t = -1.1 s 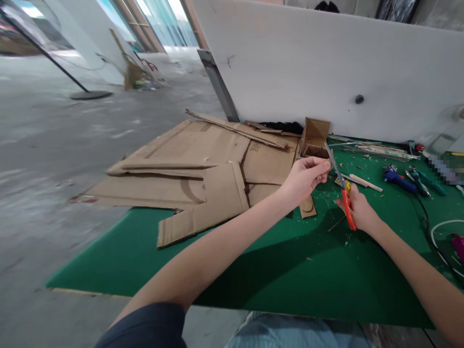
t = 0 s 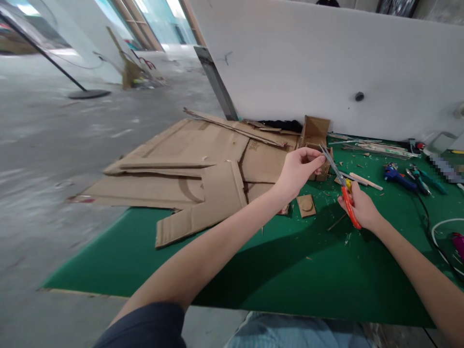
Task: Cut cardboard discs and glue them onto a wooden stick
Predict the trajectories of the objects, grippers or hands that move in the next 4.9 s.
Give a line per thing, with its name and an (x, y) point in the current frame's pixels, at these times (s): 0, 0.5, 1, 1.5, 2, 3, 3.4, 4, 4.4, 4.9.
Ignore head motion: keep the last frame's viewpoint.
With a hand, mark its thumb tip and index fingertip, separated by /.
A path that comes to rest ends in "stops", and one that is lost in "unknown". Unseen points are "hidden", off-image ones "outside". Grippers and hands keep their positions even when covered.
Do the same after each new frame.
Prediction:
red and yellow scissors: (344, 187) (343, 187) (343, 187) (342, 186) (343, 188) (344, 187) (345, 186) (344, 186) (345, 184) (381, 168)
left hand: (326, 157)/(322, 158) (326, 161)/(322, 161) (327, 159)/(321, 162) (326, 160)/(321, 163) (328, 165)/(323, 166) (329, 164)/(328, 168) (331, 164)/(328, 164) (331, 165)/(327, 167) (325, 163)/(326, 157) (329, 170)/(329, 163)
right hand: (338, 200)/(346, 194) (337, 200)/(346, 195) (337, 200)/(347, 196) (337, 199)/(346, 195) (339, 202)/(346, 195) (339, 199)/(347, 194) (338, 197)/(345, 192) (337, 199)/(346, 194) (338, 197)/(349, 193) (372, 170)/(373, 181)

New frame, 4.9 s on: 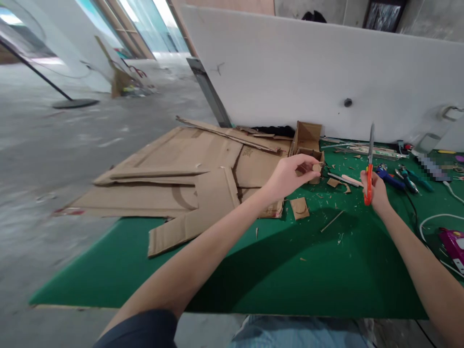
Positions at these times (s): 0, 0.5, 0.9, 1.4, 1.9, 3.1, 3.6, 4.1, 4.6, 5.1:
red and yellow scissors: (370, 169) (359, 175) (357, 178) stops
small cardboard disc: (317, 168) (302, 202) (301, 206) (301, 204) (302, 206) (300, 201) (299, 200) (303, 198) (303, 200) (302, 202)
thin metal rod: (332, 220) (332, 220) (332, 220) (332, 220) (332, 220) hidden (316, 207) (315, 201) (313, 202) (317, 198)
left hand: (319, 173)/(319, 166) (304, 207)/(307, 203) (300, 214)/(302, 211) (298, 208)/(304, 204) (300, 213)/(301, 212) (297, 204)/(301, 204) (293, 204)/(298, 206) (297, 204)/(304, 192) (298, 203)/(305, 190) (297, 206)/(306, 196)
right hand: (362, 171)/(364, 182) (359, 184)/(366, 183) (338, 196)/(338, 189) (342, 211)/(332, 210) (393, 202)/(378, 184) (330, 218)/(324, 218) (311, 211)/(309, 204) (310, 204)/(308, 197) (309, 207)/(308, 204) (308, 208)/(304, 205)

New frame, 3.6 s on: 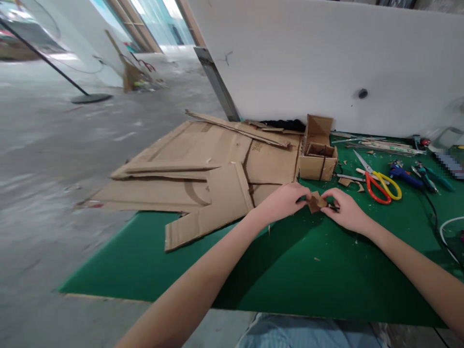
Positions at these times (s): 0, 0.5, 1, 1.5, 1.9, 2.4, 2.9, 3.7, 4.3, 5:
thin metal rod: (330, 205) (329, 198) (327, 199) (332, 195) (337, 192) (343, 187) hidden hidden hidden hidden
left hand: (305, 201)/(310, 203) (309, 201)/(316, 188) (310, 200)/(317, 187) (309, 203)/(318, 193) (315, 206)/(316, 208) (314, 205)/(314, 206) (314, 205)/(314, 204) (315, 206)/(311, 202) (314, 206)/(311, 170) (312, 205)/(309, 167)
right hand: (324, 208)/(322, 201) (323, 201)/(320, 194) (322, 204)/(320, 200) (320, 205)/(317, 202) (321, 206)/(317, 202) (343, 176)/(341, 195) (329, 173)/(332, 185) (325, 172)/(326, 184) (322, 172)/(324, 186) (309, 182)/(313, 195)

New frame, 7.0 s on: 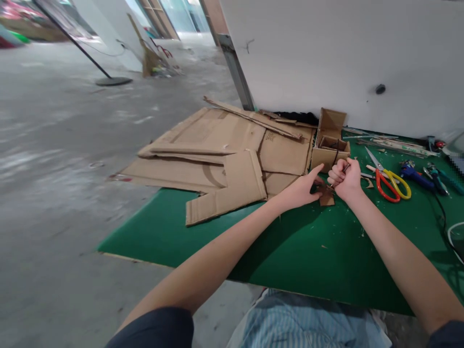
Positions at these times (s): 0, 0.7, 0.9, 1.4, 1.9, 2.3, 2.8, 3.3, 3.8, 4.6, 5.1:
red and yellow scissors: (381, 172) (381, 172) (381, 172) (381, 172) (381, 172) (381, 172) (381, 172) (381, 172) (381, 172) (382, 173) (401, 162)
small cardboard disc: (327, 188) (327, 178) (326, 178) (331, 176) (331, 180) (331, 180) (332, 182) (332, 180) (326, 178) (346, 200) (346, 200)
thin metal rod: (336, 180) (335, 181) (335, 181) (338, 182) (342, 184) (343, 185) (344, 185) (346, 183) (346, 182) (367, 189) (367, 189)
left hand: (322, 194)/(326, 165) (325, 182)/(325, 172) (326, 179)/(322, 173) (327, 180)/(330, 176) (327, 187)/(330, 180) (327, 187)/(329, 183) (327, 188)/(329, 185) (325, 184)/(330, 184) (321, 178)/(322, 182) (337, 191)/(341, 192) (382, 170)/(403, 155)

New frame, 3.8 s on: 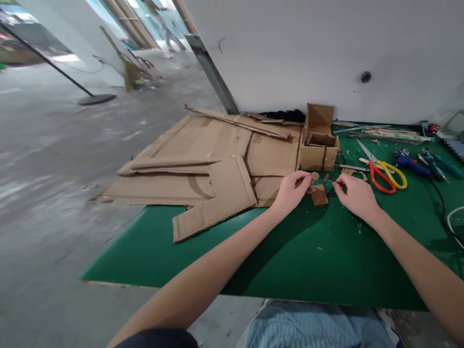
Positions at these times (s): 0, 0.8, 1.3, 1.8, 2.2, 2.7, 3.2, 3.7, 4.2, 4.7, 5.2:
red and yellow scissors: (376, 164) (376, 164) (391, 153) (383, 152) (371, 169) (364, 174) (359, 172) (359, 173) (352, 172) (339, 179) (334, 183)
small cardboard disc: (314, 177) (339, 197) stops
thin metal rod: (331, 181) (354, 186) stops
left hand: (312, 177)/(313, 181) (330, 188)/(335, 189) (371, 163)/(391, 144) (366, 122)/(365, 135) (346, 144)/(342, 143) (348, 119)/(325, 159) (341, 116)/(319, 158) (339, 118)/(318, 157) (314, 122)/(304, 162) (301, 123)/(288, 164) (301, 128)/(289, 170)
right hand: (335, 185)/(337, 189) (377, 175)/(383, 169) (384, 145)/(380, 149) unknown

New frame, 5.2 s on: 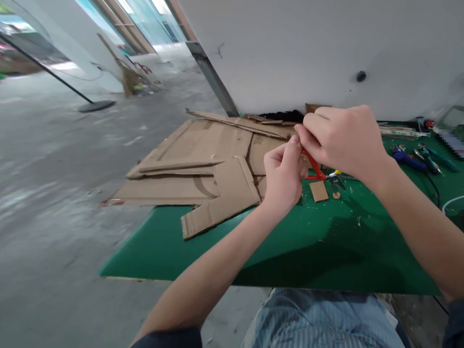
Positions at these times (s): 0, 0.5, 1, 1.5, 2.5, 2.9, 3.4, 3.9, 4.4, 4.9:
red and yellow scissors: (330, 176) (342, 168) (336, 173) (341, 158) (357, 173) (356, 172) (350, 178) (350, 176) (347, 171) (347, 171)
small cardboard disc: (336, 194) (336, 194) (336, 194) (348, 169) (370, 120) (372, 133) (368, 129) (368, 129) (357, 124) (353, 129)
left hand: (299, 128)/(289, 166) (318, 109)/(306, 152) (314, 122)/(304, 163) (369, 165)/(324, 186) (366, 264)/(363, 242) (361, 143)/(351, 117) (369, 141)/(366, 132) (364, 144)/(369, 132) (361, 131)/(350, 132) (349, 141)/(354, 134)
right hand: (304, 127)/(311, 138) (324, 106)/(331, 124) (314, 119)/(326, 138) (357, 136)/(347, 138) (344, 161)/(347, 151) (342, 164)/(354, 157) (340, 168)/(349, 159) (339, 166)/(346, 160) (340, 168)/(342, 157) (340, 169)/(341, 159)

